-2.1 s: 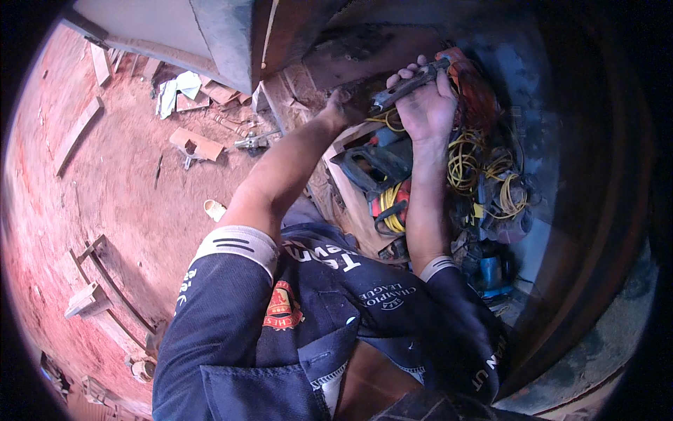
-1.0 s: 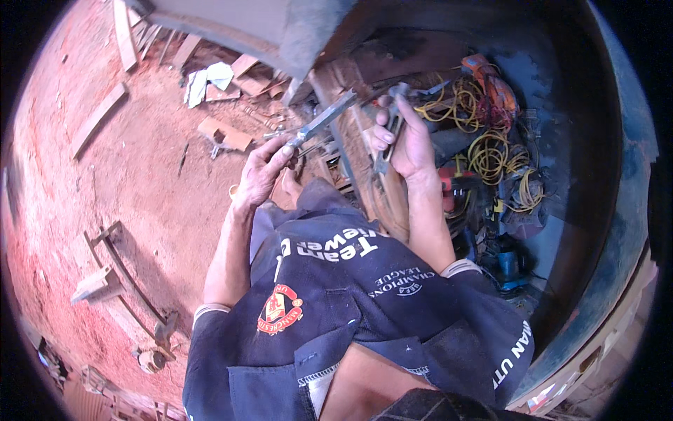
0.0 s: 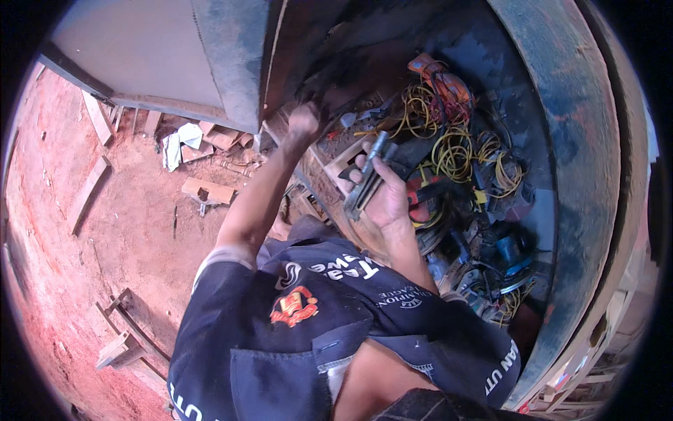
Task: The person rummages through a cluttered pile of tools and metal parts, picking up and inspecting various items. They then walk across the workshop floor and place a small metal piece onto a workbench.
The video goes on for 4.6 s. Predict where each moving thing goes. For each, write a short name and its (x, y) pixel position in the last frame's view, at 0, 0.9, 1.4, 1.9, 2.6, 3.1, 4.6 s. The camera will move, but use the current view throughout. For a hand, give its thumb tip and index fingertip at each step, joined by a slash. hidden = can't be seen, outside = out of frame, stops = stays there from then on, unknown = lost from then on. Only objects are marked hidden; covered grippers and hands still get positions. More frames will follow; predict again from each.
dark hollow mortise chisel: (372, 183) (394, 181) (326, 194) (268, 222) (309, 191) (367, 167) (358, 174)
steel hollow mortise chisel: (365, 172) (386, 170) (315, 188) (254, 217) (298, 183) (358, 156) (347, 159)
long auger drill bit: hidden (327, 131) (284, 182) (241, 204) (264, 180) (321, 130) hidden
left hand: (322, 105)/(320, 101) (319, 144)/(316, 144) (272, 222)/(271, 212) (242, 246)/(243, 236) (261, 226)/(262, 218) (305, 158)/(303, 150) (328, 197)/(329, 186)
right hand: (380, 161)/(366, 148) (397, 156)/(389, 146) (313, 178)/(309, 164) (249, 216)/(242, 200) (307, 163)/(295, 161) (368, 141)/(360, 132) (342, 161)/(346, 150)

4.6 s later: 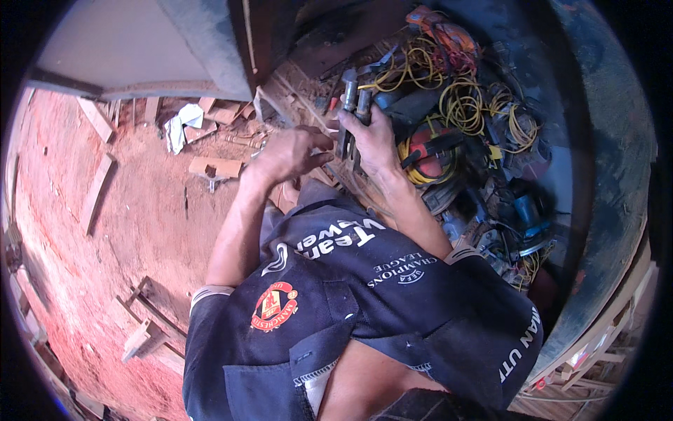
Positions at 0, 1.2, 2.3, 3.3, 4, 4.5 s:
dark hollow mortise chisel: (360, 128) (393, 125) (355, 120) (390, 107) (390, 104) (372, 103)
steel hollow mortise chisel: (346, 114) (384, 113) (349, 105) (384, 94) (380, 95) (361, 96)
shiny mortise chisel with inserted bit: hidden (300, 74) (304, 129) (337, 127) (339, 122) (330, 109)
left hand: (329, 156)/(329, 144) (311, 82)/(313, 68) (276, 167)/(284, 153) (308, 158)/(318, 150) (310, 152)/(316, 140) (324, 140)/(325, 131)
right hand: (341, 117)/(345, 105) (392, 97)/(385, 92) (359, 84)/(348, 79) (390, 74)/(378, 72) (384, 73)/(372, 76) (383, 61)/(355, 73)

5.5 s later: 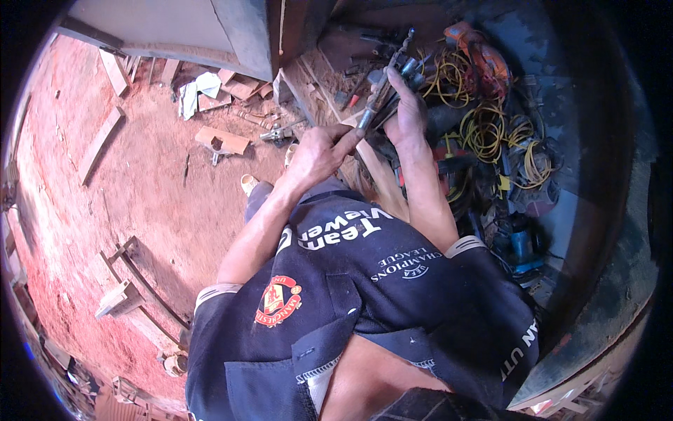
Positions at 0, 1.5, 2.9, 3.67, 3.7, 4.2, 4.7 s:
dark hollow mortise chisel: (395, 99) (410, 91) hidden hidden hidden hidden hidden
long auger drill bit: hidden hidden (297, 147) (298, 147) (298, 148) (301, 142) (351, 92)
left hand: (359, 133)/(353, 138) (352, 65)/(347, 54) (283, 186)/(281, 186) (289, 165)/(286, 163) (289, 167)/(286, 166) (298, 154)/(295, 151) (335, 108)/(331, 105)
right hand: (392, 72)/(383, 73) (417, 53)/(406, 53) (392, 7)/(388, 6) (400, 14)/(385, 14) (399, 11)/(384, 11) outside (393, 6)/(389, 6)

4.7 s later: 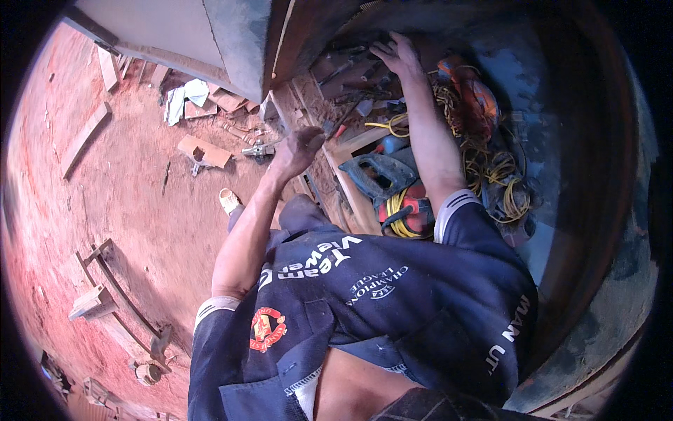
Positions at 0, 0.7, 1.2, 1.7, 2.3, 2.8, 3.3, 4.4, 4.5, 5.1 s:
dark hollow mortise chisel: hidden hidden hidden hidden hidden hidden (400, 78) (262, 149) (258, 152) (255, 158)
steel hollow mortise chisel: hidden hidden hidden hidden hidden hidden (388, 71) (250, 140) (248, 141) (244, 149)
long auger drill bit: (339, 121) hidden hidden hidden hidden hidden (326, 125) (166, 226) (181, 231) (206, 206)
left hand: (321, 137)/(317, 132) (310, 150)/(308, 146) (286, 160)/(284, 155) (273, 167)/(271, 164) (314, 148)/(310, 144) (339, 127)/(326, 130) (302, 163)/(306, 160) (126, 204)/(141, 204) (144, 202)/(159, 202) (214, 194)/(222, 198)
right hand: (392, 34)/(387, 32) (376, 56)/(380, 41) (388, 72)/(391, 57) (392, 84)/(388, 67) (377, 80)/(383, 62) (395, 79)/(404, 67) (384, 76)/(380, 87) (251, 130)/(251, 123) (247, 134)/(249, 126) (241, 144)/(242, 138)

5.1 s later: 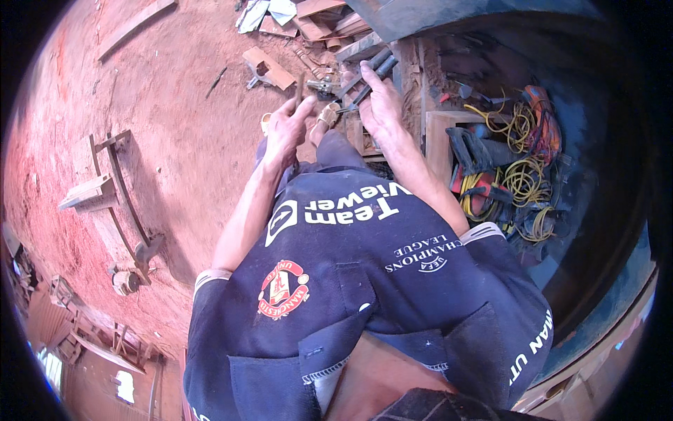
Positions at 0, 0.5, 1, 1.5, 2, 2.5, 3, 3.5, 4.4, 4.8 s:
dark hollow mortise chisel: (370, 86) (358, 82) (355, 81) (347, 92) (366, 95) hidden hidden hidden hidden hidden
steel hollow mortise chisel: (363, 74) (349, 77) (341, 80) (337, 82) (365, 80) hidden hidden hidden hidden hidden
long auger drill bit: (298, 111) (313, 112) (311, 113) (310, 114) (298, 117) (286, 119) (303, 118) (300, 128) (293, 121) (329, 126)
left hand: (314, 102)/(316, 110) (326, 102)/(328, 111) (306, 109)/(311, 119) (326, 105)/(328, 109) (330, 105)/(331, 111) (297, 107)/(301, 114) (313, 103)/(316, 111) (307, 106)/(313, 116) (298, 103)/(303, 113) (319, 135)/(321, 127)
right hand: (365, 67)/(363, 64) (356, 66)/(350, 63) (353, 67)/(348, 63) (349, 76)/(338, 70) (372, 66)/(367, 69) (495, 69)/(489, 67) (477, 45)/(475, 47) (484, 55)/(479, 57) (514, 60)/(499, 61) (389, 107)/(385, 91)

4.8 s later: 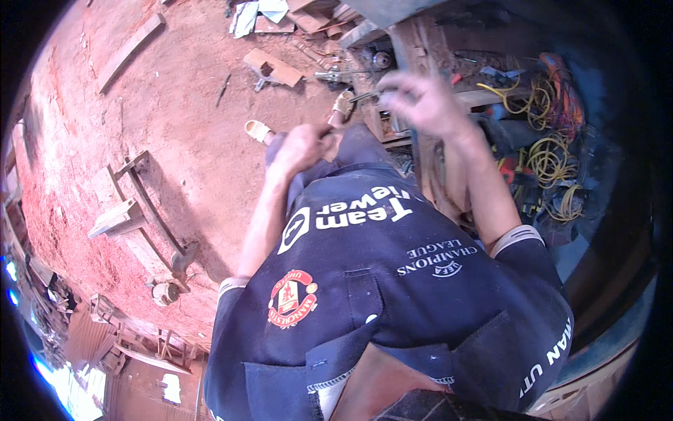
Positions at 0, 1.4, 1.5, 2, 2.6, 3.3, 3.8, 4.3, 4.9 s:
long auger drill bit: (339, 126) (305, 95) (304, 96) (324, 86) (378, 64) (414, 47) (428, 42) (480, 44) hidden
narrow dark metal chisel: (223, 89) (227, 88) (229, 86) (242, 91) (325, 100) (359, 91) (374, 84) (341, 106) (290, 124)
left hand: (330, 137)/(331, 128) (227, 103)/(226, 104) (232, 102)/(233, 103) (247, 124)/(257, 126) (296, 137)/(305, 140) (329, 124)/(336, 127) (345, 121)/(348, 122) (308, 131)/(313, 138) (281, 149)/(285, 145)
right hand: (395, 102)/(389, 84) (314, 101)/(316, 96) (311, 102)/(313, 97) (304, 114)/(306, 109) (344, 76)/(334, 68) (380, 68)/(374, 62) (395, 60)/(381, 52) (473, 36)/(464, 39) (483, 14)/(478, 11)

